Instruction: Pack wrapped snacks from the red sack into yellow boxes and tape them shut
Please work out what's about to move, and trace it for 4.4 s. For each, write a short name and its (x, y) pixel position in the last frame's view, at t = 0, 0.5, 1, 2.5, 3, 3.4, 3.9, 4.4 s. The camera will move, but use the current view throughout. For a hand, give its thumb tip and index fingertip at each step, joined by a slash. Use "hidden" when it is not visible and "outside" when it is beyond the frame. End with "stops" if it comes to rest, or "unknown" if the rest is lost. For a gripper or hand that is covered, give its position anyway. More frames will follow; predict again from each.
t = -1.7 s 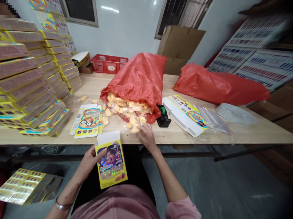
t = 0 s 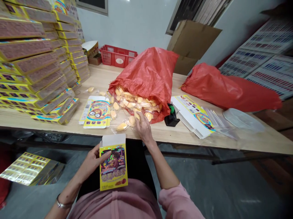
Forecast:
yellow snack box with holographic picture: (113, 165) (118, 164) (117, 163) (116, 162) (123, 168) (122, 171) (120, 172) (120, 170)
handful of wrapped yellow snacks: (138, 115) (135, 132) hidden hidden hidden hidden hidden hidden
handful of wrapped yellow snacks: (126, 124) (126, 124) (126, 124) (138, 134) (131, 146) (132, 147) stops
left hand: (112, 152)/(112, 145) (118, 158)/(118, 148) (122, 157)/(121, 149) (118, 156)/(116, 150) (126, 160)/(125, 152) (127, 164)/(125, 155) (125, 167)/(122, 157) (125, 162)/(122, 156)
right hand: (136, 119)/(135, 112) (133, 133)/(134, 126) (129, 150)/(120, 152) (138, 137)/(136, 127) (131, 149)/(131, 142) (133, 145)/(134, 142) (129, 159)/(131, 142) (127, 151)/(129, 148)

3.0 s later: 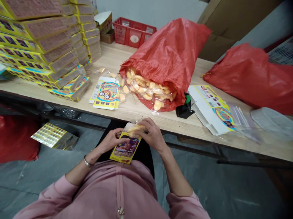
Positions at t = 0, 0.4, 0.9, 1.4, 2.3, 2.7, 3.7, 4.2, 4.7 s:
handful of wrapped yellow snacks: (136, 130) (136, 130) (136, 133) (135, 132) (132, 135) hidden hidden hidden hidden
single wrapped yellow snack: hidden hidden hidden (129, 159) (129, 159) (129, 159) (121, 162) (130, 138) hidden
left hand: (130, 140)/(129, 134) (130, 145)/(129, 137) (128, 147)/(126, 138) (129, 142)/(126, 137) (129, 146)/(127, 138) (128, 147)/(125, 139) (124, 143)/(123, 136) (127, 149)/(127, 139) (126, 147)/(125, 138)
right hand: (136, 131)/(136, 125) (138, 128)/(139, 125) (133, 140)/(137, 125) (132, 133)/(134, 131) (134, 136)/(132, 140) (135, 139)/(126, 134) (128, 163)/(127, 164) (136, 138)/(135, 138) (130, 141)/(124, 140)

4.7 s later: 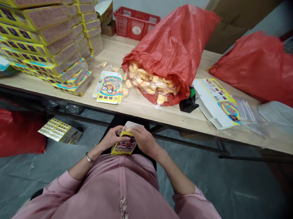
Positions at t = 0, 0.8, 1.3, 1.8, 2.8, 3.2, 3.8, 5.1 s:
yellow snack box with holographic picture: (125, 142) (133, 138) (130, 150) (134, 125) (142, 102) (143, 102) (140, 103) (146, 93)
left hand: (129, 140)/(128, 131) (132, 132)/(124, 118) (131, 137)/(127, 133) (134, 115)/(130, 112) (136, 91)/(137, 94) (139, 89)/(141, 87) (140, 80)/(143, 80) (147, 88)/(149, 80)
right hand: (133, 134)/(127, 133) (145, 131)/(146, 124) (142, 134)/(140, 137) (148, 115)/(146, 114) (155, 96)/(155, 98) (157, 91)/(154, 91) (155, 86)/(153, 84) (157, 91)/(152, 85)

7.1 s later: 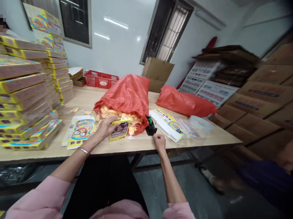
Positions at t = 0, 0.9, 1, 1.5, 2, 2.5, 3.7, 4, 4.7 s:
yellow snack box with holographic picture: (119, 130) (120, 128) (121, 128) (121, 132) (124, 126) outside (7, 52) stops
yellow snack box with cartoon face: (82, 131) (82, 131) (82, 131) (82, 131) (82, 131) (82, 131) (106, 125) (125, 127) (127, 123)
left hand: (121, 122)/(121, 118) (121, 124)/(124, 119) (121, 123)/(125, 119) (126, 122)/(123, 124) (121, 125)/(125, 120) outside (97, 123)/(94, 118) (117, 125)/(116, 116) (126, 123)/(123, 118)
right hand: (155, 131)/(156, 136) (123, 119)/(123, 128) (124, 120)/(121, 124) (123, 125)/(121, 125) (125, 150)/(122, 149) (115, 144)/(114, 144) (115, 132)/(119, 126) (127, 119)/(132, 118) (133, 119)/(141, 113)

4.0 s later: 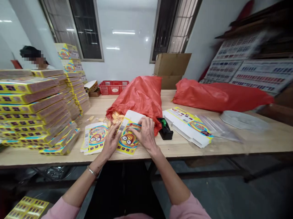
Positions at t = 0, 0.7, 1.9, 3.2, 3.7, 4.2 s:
left hand: (122, 132)/(121, 123) (131, 130)/(129, 125) (121, 124)/(121, 124) (123, 120)/(124, 122) (123, 119)/(124, 119) (124, 119)/(127, 118)
right hand: (131, 126)/(137, 123) (138, 125)/(145, 117) (135, 123)/(136, 112) (135, 119)/(132, 120) stops

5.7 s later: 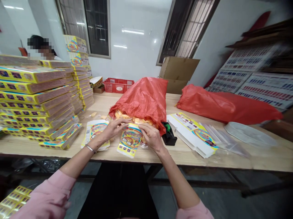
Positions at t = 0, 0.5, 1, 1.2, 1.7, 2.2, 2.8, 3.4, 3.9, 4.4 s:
yellow snack box with cartoon face: (130, 140) (128, 140) (130, 138) (130, 134) (131, 134) (129, 136) (128, 137) (128, 138) (131, 139) (115, 132)
left hand: (128, 126)/(130, 123) (120, 132)/(126, 125) (127, 127)/(129, 123) (127, 126)/(129, 121) (127, 125)/(129, 121) (126, 125)/(128, 122) (126, 127)/(129, 122) (128, 126)/(129, 125) (121, 119)/(125, 115) (108, 142)/(108, 133)
right hand: (141, 129)/(135, 127) (137, 134)/(131, 128) (155, 131)/(155, 126) (176, 132)/(177, 134) (176, 133)/(174, 134) (150, 137)/(148, 141) (128, 123)/(128, 130) (128, 125)/(128, 135) (134, 133)/(133, 129) (143, 135)/(149, 130)

